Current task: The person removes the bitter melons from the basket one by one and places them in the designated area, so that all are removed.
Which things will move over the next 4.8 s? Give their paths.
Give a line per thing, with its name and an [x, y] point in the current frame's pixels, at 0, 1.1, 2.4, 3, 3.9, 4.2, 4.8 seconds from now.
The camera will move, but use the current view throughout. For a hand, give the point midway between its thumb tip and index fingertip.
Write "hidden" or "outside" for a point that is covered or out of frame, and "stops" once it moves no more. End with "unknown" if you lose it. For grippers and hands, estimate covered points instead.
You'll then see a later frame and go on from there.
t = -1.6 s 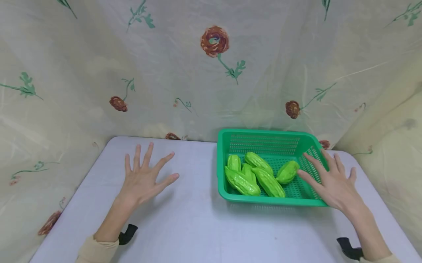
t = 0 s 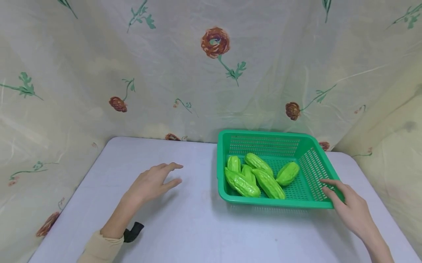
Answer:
left hand: [189, 171] [217, 155] [247, 164] [253, 169] [258, 173] [255, 179] [256, 177]

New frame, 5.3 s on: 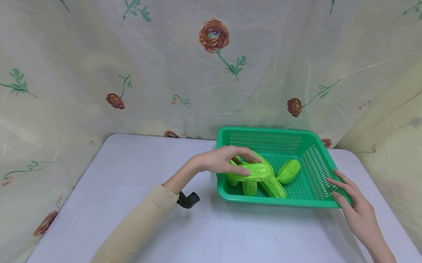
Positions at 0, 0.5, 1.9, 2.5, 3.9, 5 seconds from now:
green bitter melon: [250, 173] [238, 169] [200, 156] [200, 159] [206, 157] [206, 157]
left hand: [257, 166] [245, 160] [203, 145] [202, 148] [207, 145] [204, 141]

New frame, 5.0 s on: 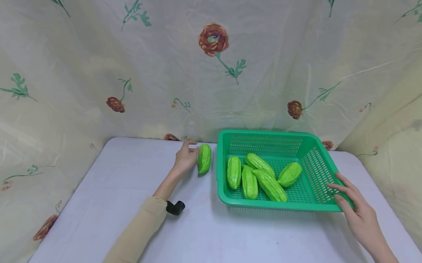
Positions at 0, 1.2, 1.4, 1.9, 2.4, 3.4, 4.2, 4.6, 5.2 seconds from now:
left hand: [204, 144] [234, 136] [241, 139] [255, 149] [266, 152] [288, 165] [284, 173] [279, 181] [277, 181]

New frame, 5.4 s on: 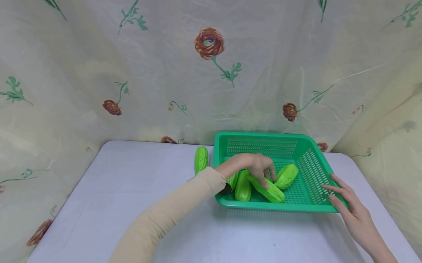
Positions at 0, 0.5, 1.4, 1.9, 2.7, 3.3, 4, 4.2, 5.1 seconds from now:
green bitter melon: [266, 188] [265, 181] [260, 175] [249, 170] [225, 158] [206, 153] [189, 152] [188, 154] [188, 159]
left hand: [273, 181] [271, 175] [263, 168] [251, 163] [227, 152] [207, 147] [192, 147] [191, 149] [191, 153]

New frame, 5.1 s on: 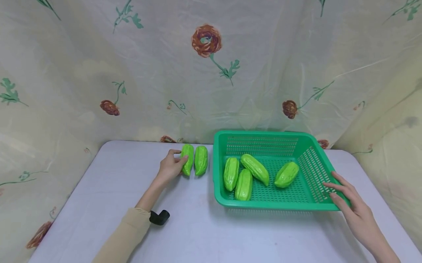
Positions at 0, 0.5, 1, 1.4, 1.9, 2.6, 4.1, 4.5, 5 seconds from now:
left hand: [191, 152] [190, 152] [188, 150] [189, 146] [199, 142] [223, 140] [261, 157] [268, 159] [275, 157]

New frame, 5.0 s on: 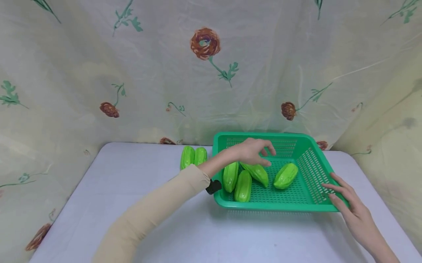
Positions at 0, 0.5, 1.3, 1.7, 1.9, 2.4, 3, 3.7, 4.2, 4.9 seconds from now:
green bitter melon: [256, 172] [256, 172] [256, 172] [257, 167] [257, 167] [260, 164] [259, 159] [254, 155] [246, 153] [228, 149]
left hand: [274, 158] [273, 157] [269, 161] [261, 162] [261, 162] [265, 159] [263, 154] [257, 150] [249, 147] [230, 145]

